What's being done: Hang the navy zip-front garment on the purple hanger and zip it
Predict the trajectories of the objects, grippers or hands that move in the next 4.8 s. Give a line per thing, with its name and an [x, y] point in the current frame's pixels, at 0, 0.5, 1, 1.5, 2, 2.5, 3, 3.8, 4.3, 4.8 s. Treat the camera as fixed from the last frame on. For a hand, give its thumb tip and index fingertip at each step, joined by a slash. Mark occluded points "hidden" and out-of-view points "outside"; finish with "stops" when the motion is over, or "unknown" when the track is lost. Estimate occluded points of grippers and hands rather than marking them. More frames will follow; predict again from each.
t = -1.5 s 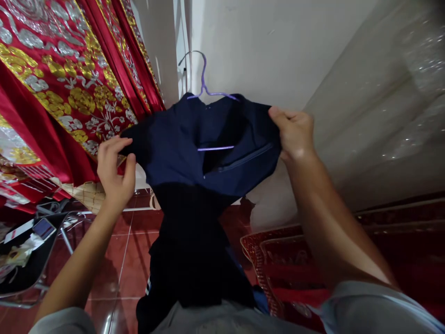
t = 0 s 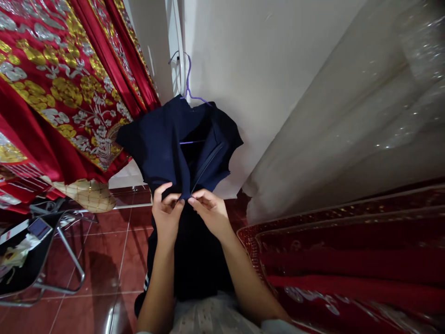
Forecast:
navy zip-front garment: [181, 156] [182, 155] [182, 157] [181, 157] [188, 155] [188, 150] [197, 151] [197, 189] [178, 180] [184, 168]
left hand: [184, 198]/[170, 184] [192, 200]/[188, 195] [186, 204]/[183, 203] [189, 207]/[188, 211] [183, 154]/[184, 145] [174, 92]/[173, 103] unknown
right hand: [188, 197]/[190, 199] [199, 194]/[200, 197] [191, 200]/[190, 201] [202, 141]/[200, 146] [198, 126]/[198, 130] [190, 154]/[186, 156] [179, 180]/[177, 175] [205, 188]/[213, 189] [195, 146]/[200, 150] [212, 128]/[210, 129]

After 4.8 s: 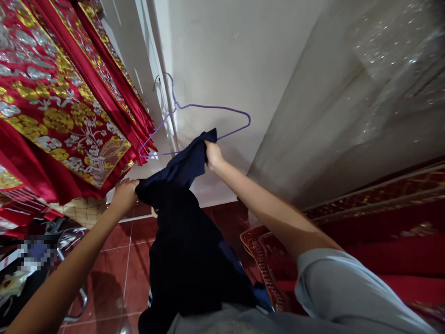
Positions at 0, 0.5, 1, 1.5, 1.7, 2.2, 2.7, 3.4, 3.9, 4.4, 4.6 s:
navy zip-front garment: [177, 178] [185, 172] [183, 171] [193, 157] [188, 153] [189, 151] [171, 175] [161, 192] [181, 172] [195, 159] [189, 167]
purple hanger: [184, 118] [182, 120] [175, 119] [169, 112] [169, 116] [169, 111] [133, 128] [122, 167] [151, 137] [172, 116] [163, 125]
left hand: [136, 191]/[141, 188] [132, 147]/[136, 140] [143, 140]/[154, 136] [141, 130]/[138, 135] [156, 136]/[154, 125] [145, 145]/[142, 134] [145, 142]/[148, 133] [110, 176]/[116, 170] [162, 191]/[166, 165] [185, 203]/[182, 204] [184, 209]/[185, 210]
right hand: [200, 138]/[198, 139] [204, 145]/[202, 148] [227, 138]/[227, 128] unknown

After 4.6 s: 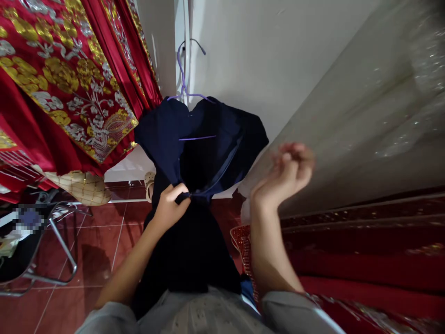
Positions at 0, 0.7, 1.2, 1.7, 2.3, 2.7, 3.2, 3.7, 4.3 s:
navy zip-front garment: [198, 153] [191, 151] [192, 148] [193, 148] [192, 148] [186, 150] [190, 162] [180, 150] [194, 158]
left hand: [186, 195]/[187, 197] [191, 202]/[183, 192] [193, 203]/[195, 206] [190, 204]/[192, 209] [194, 203]/[193, 207] [204, 205]/[204, 209] [193, 114]/[192, 122] [125, 132]/[125, 139] [179, 156]/[187, 157]
right hand: [285, 158]/[293, 150] [193, 199]/[193, 193] [195, 201]/[199, 199] [198, 198]/[197, 201] [198, 193]/[197, 196] [212, 90]/[201, 95] [193, 117]/[190, 120] [186, 176]/[185, 180] [162, 189]/[161, 172]

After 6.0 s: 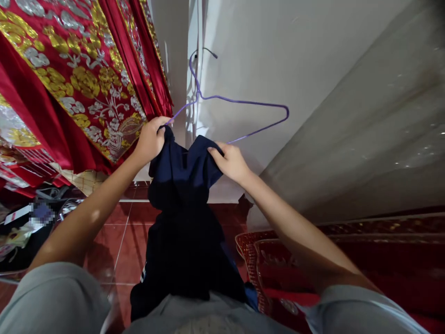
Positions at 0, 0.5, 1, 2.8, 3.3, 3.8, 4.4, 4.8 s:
navy zip-front garment: [184, 172] [209, 150] [201, 147] [184, 157] [185, 160] [198, 154] stops
purple hanger: [207, 109] [197, 95] [193, 98] [205, 97] stops
left hand: [167, 125]/[172, 122] [163, 102]/[162, 108] [155, 117]/[152, 122] [161, 186]/[156, 180] [150, 190]/[135, 185] [195, 202]/[198, 197] [192, 207]/[192, 198] [196, 208]/[193, 203]

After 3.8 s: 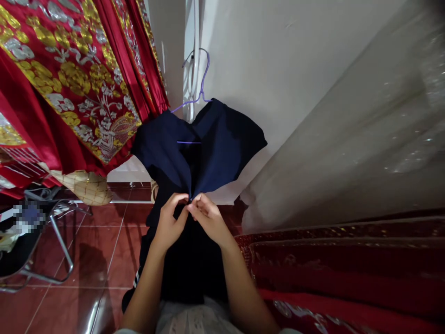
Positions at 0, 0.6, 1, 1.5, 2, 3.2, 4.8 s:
left hand: [189, 205]/[192, 200] [186, 210]/[186, 201] [190, 211]/[187, 206] [190, 209]/[185, 204] [189, 217]/[189, 216] [196, 136]/[197, 122] [202, 113]/[191, 120]
right hand: [188, 204]/[193, 208] [196, 200]/[193, 202] [196, 199]/[194, 201] [191, 201]/[193, 202] [202, 178]/[201, 184] [203, 141]/[208, 147] [198, 133]/[201, 143]

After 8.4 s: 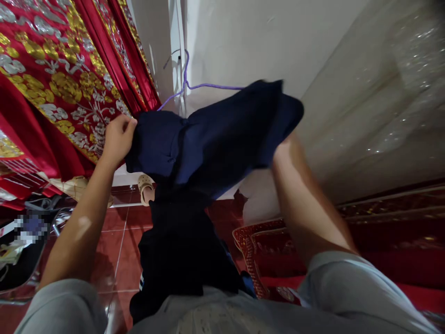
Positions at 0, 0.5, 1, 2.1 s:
navy zip-front garment: [205, 148] [194, 152] [211, 129] [175, 149]
purple hanger: [189, 91] [190, 100] [219, 37] [150, 94]
left hand: [139, 119]/[137, 123] [138, 131]/[141, 133] [159, 103]/[160, 84] [88, 117]/[88, 104]

